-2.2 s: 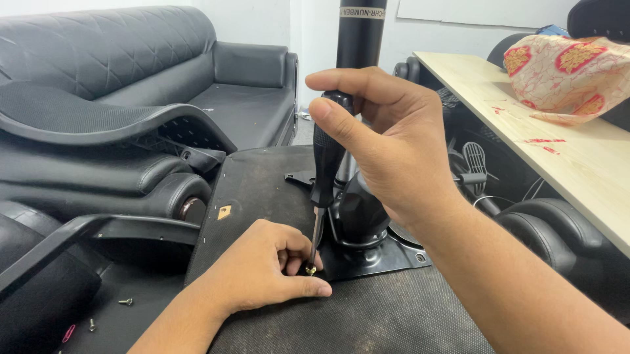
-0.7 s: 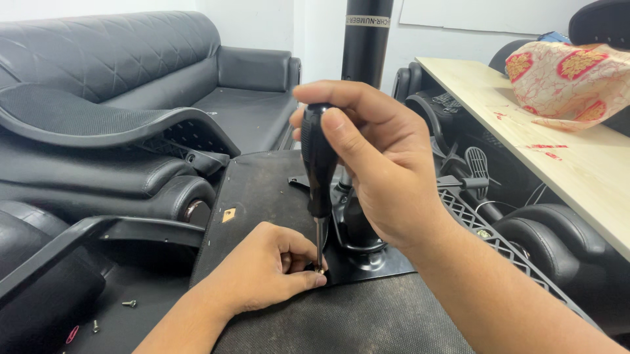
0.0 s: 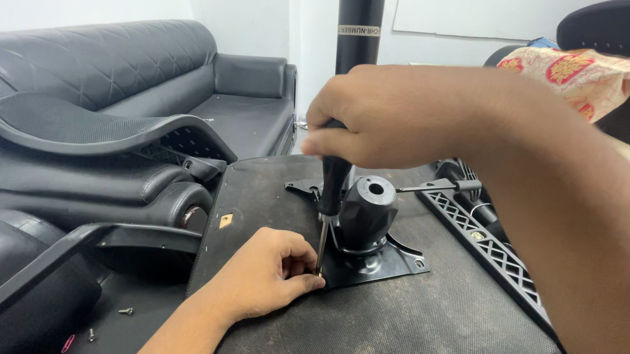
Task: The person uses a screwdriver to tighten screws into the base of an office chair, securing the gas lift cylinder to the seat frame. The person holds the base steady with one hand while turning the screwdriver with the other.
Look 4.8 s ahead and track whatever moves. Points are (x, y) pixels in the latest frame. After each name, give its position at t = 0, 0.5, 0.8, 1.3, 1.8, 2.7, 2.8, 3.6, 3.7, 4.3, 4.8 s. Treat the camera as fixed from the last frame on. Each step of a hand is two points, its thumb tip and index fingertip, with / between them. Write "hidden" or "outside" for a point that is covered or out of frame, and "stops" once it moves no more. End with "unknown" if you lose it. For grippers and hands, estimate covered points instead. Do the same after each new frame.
black-handled screwdriver: (332, 192) (328, 197) (360, 148) (369, 170) (353, 186) (343, 190) (343, 191) (344, 191) (343, 191) (342, 194) (346, 187)
small brass-coloured screw: (319, 275) (325, 277) (297, 225) (268, 207) (279, 216) (278, 212) (277, 212) (276, 210) (276, 209) (278, 214) (277, 215)
left hand: (320, 286)/(310, 275) (317, 286)/(311, 281) (294, 223)/(297, 234) (268, 210)/(272, 214) (280, 224)/(279, 220) (279, 219)/(280, 215) stops
right hand: (320, 144)/(343, 151) (321, 179)/(307, 177) (378, 109)/(369, 95) (408, 153)/(406, 152) (403, 165)/(393, 164) (399, 164)/(392, 165) (398, 166)/(390, 165) (399, 165)/(393, 165) (399, 166)/(393, 166) (399, 167)/(394, 165) (403, 165)/(393, 164)

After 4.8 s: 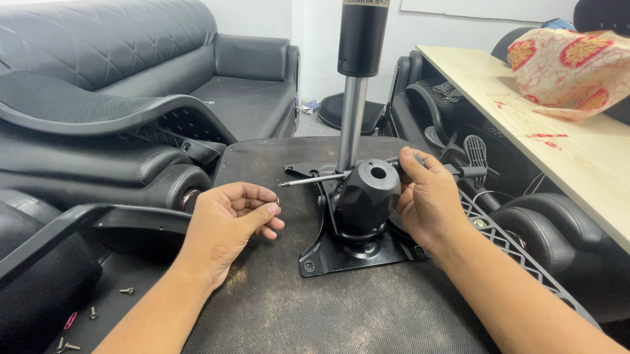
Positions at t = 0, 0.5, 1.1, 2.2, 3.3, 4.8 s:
black-handled screwdriver: (348, 174) (345, 180) (346, 178) (318, 147) (187, 195) (261, 130)
small brass-coloured screw: (277, 202) (277, 201) (276, 202) (230, 194) (129, 225) (96, 336)
left hand: (276, 207)/(277, 200) (276, 207)/(276, 202) (275, 207)/(274, 199) (226, 194)/(235, 190) (124, 226)/(131, 227) (263, 179)/(273, 192)
right hand: (408, 151)/(397, 151) (403, 154)/(397, 152) (407, 150)/(401, 149) (349, 112)/(349, 114) (206, 191)/(199, 183) (268, 128)/(277, 97)

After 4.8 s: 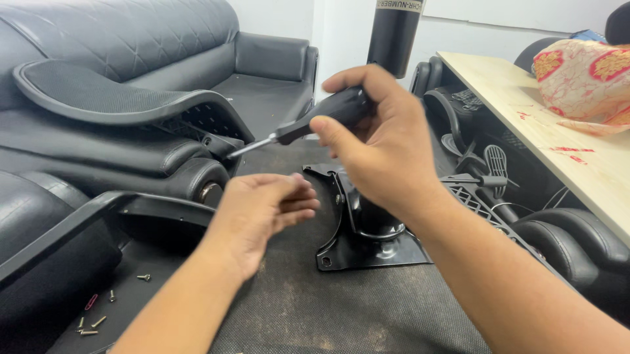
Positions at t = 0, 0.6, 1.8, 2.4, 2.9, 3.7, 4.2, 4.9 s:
black-handled screwdriver: (307, 124) (415, 142) (456, 161) (460, 162) (480, 166) (465, 152) (406, 132) (342, 146)
black chair mechanism with knob and gas lift cylinder: (372, 216) (399, 202) (382, 182) (379, 179) (387, 185) (393, 185) (385, 184) (373, 195)
left hand: (297, 174)/(306, 187) (383, 159)/(389, 183) (401, 202)/(392, 162) (406, 191)/(388, 162) (419, 197)/(390, 168) (423, 197)/(388, 153) (407, 195)/(364, 158) (338, 164)/(329, 164)
right hand: (316, 122)/(326, 92) (469, 124)/(456, 133) (511, 136)/(495, 141) (512, 132)/(499, 143) (545, 139)/(529, 147) (547, 133)/(507, 130) (414, 138)/(387, 150) (356, 182)/(365, 168)

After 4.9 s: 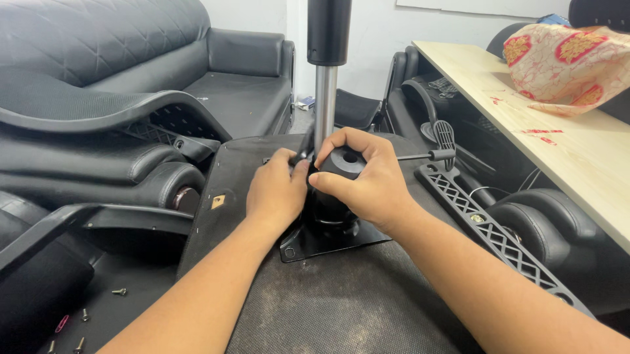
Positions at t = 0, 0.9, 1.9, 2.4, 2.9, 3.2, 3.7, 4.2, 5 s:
black-handled screwdriver: (307, 144) (290, 115) (294, 119) (300, 118) (302, 114) (306, 121) stops
left hand: (304, 162)/(297, 163) (312, 146)/(313, 164) (325, 161)/(318, 152) (330, 162)/(323, 153) (326, 161)/(320, 149) (315, 160)/(318, 148) (325, 160)/(321, 155) (317, 164)/(318, 150) (325, 162)/(320, 151)
right hand: (314, 180)/(324, 165) (312, 162)/(327, 153) (313, 172)/(320, 161) (315, 175)/(324, 165) (318, 168)/(324, 160) (310, 164)/(321, 158) (314, 185)/(319, 169) (310, 174)/(319, 165) (314, 180)/(320, 170)

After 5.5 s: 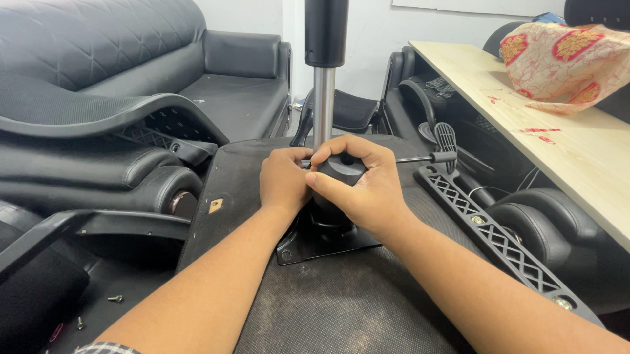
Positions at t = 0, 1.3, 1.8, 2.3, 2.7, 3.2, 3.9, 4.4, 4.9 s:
right hand: (312, 178)/(318, 166) (313, 191)/(318, 172) (316, 191)/(320, 174) (315, 177)/(322, 168) (317, 185)/(326, 171) (317, 172)/(329, 167) (317, 174)/(325, 170) (316, 174)/(325, 171) (317, 186)/(323, 178)

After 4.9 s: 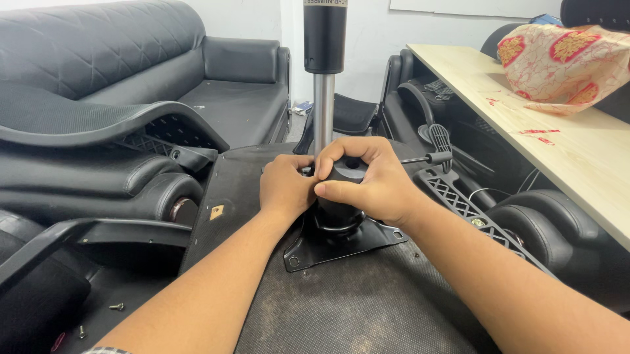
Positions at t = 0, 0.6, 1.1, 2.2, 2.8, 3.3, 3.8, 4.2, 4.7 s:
right hand: (318, 190)/(324, 181) (321, 194)/(328, 181) (324, 192)/(329, 183) (324, 171)/(331, 164) (322, 192)/(328, 169) (324, 200)/(326, 173) (318, 183)/(327, 170) (324, 197)/(326, 177) (321, 198)/(325, 181)

